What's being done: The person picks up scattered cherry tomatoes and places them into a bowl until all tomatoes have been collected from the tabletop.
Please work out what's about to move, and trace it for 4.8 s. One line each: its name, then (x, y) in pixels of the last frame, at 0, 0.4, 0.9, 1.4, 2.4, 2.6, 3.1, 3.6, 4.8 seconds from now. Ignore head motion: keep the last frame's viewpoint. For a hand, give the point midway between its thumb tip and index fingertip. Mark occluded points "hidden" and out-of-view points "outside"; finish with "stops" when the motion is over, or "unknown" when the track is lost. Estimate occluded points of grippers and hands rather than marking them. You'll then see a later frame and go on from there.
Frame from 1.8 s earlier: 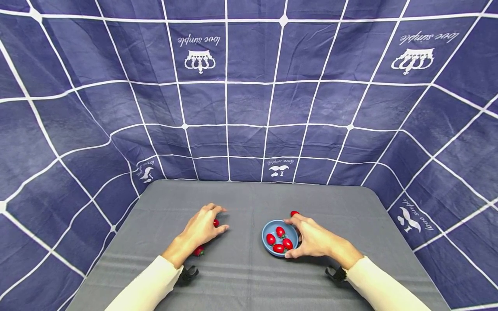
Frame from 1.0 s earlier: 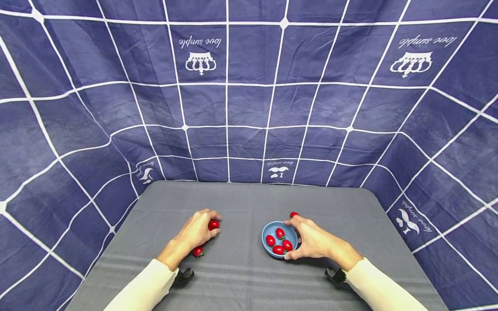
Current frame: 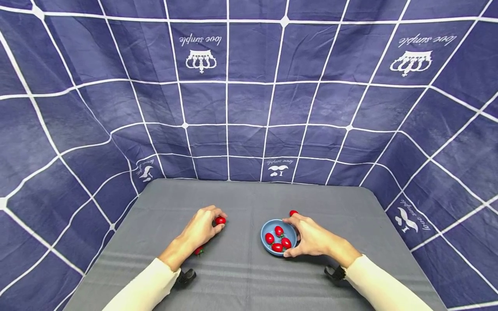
red cherry tomato: (220, 221) (226, 221) (238, 222) (248, 222) (267, 222) (270, 223) (274, 222) (272, 230) (272, 230)
left hand: (220, 225) (227, 225) (238, 228) (250, 226) (270, 227) (272, 228) (276, 228) (277, 227) (252, 225)

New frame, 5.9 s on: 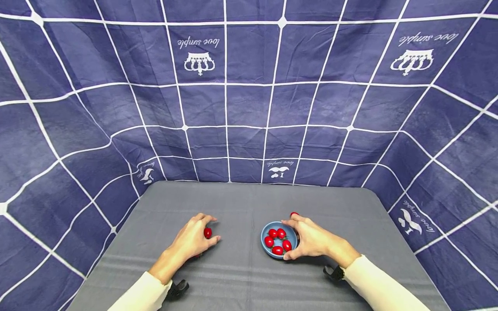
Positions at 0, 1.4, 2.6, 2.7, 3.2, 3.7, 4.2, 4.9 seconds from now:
red cherry tomato: (208, 232) (209, 230) (228, 226) (229, 225) (241, 225) (253, 227) (265, 230) (275, 233)
left hand: (213, 232) (209, 235) (226, 230) (228, 230) (239, 230) (252, 231) (265, 235) (276, 238)

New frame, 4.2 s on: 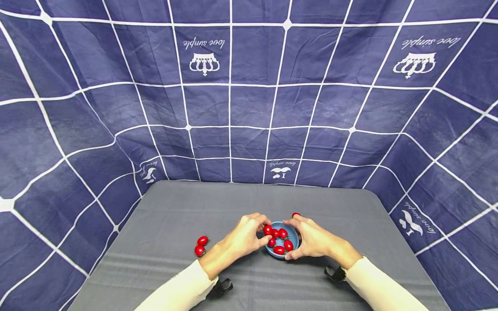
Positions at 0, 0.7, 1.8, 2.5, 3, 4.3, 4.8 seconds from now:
red cherry tomato: (268, 230) (277, 233) (281, 240) stops
left hand: (268, 235) (278, 238) (279, 236) (268, 233) (255, 232) (217, 234) (203, 242)

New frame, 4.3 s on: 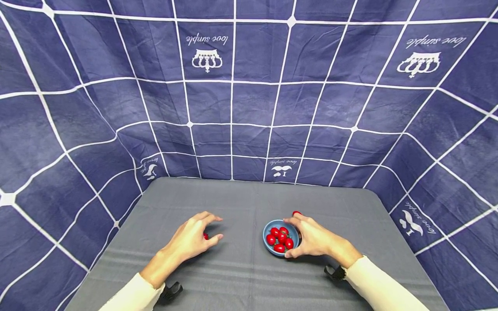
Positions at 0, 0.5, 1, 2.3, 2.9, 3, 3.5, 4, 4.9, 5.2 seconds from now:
red cherry tomato: (200, 248) (200, 248) (200, 248) (199, 250) (204, 244) (206, 244) (214, 239) (224, 233) (246, 225) (254, 224)
left hand: (218, 231) (204, 239) (198, 251) (197, 256) (202, 250) (204, 250) (213, 246) (223, 239) (246, 230) (253, 229)

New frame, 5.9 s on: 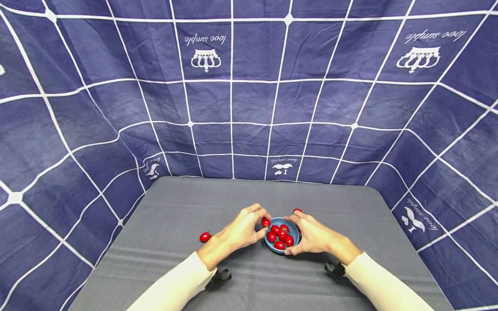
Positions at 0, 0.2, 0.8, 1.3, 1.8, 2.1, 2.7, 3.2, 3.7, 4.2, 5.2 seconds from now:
left hand: (266, 228) (270, 228) (271, 228) (270, 229) (263, 229) (254, 230) (232, 234) (216, 236) (208, 239) stops

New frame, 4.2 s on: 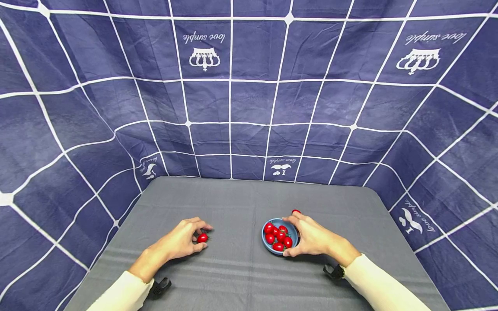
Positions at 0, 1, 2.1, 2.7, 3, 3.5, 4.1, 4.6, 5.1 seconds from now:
red cherry tomato: (202, 238) (204, 235) (220, 231) (224, 230) (227, 228) (236, 224) (255, 222) (267, 221) (275, 220)
left hand: (204, 240) (204, 241) (221, 235) (224, 234) (225, 233) (237, 229) (256, 226) (268, 225) (276, 223)

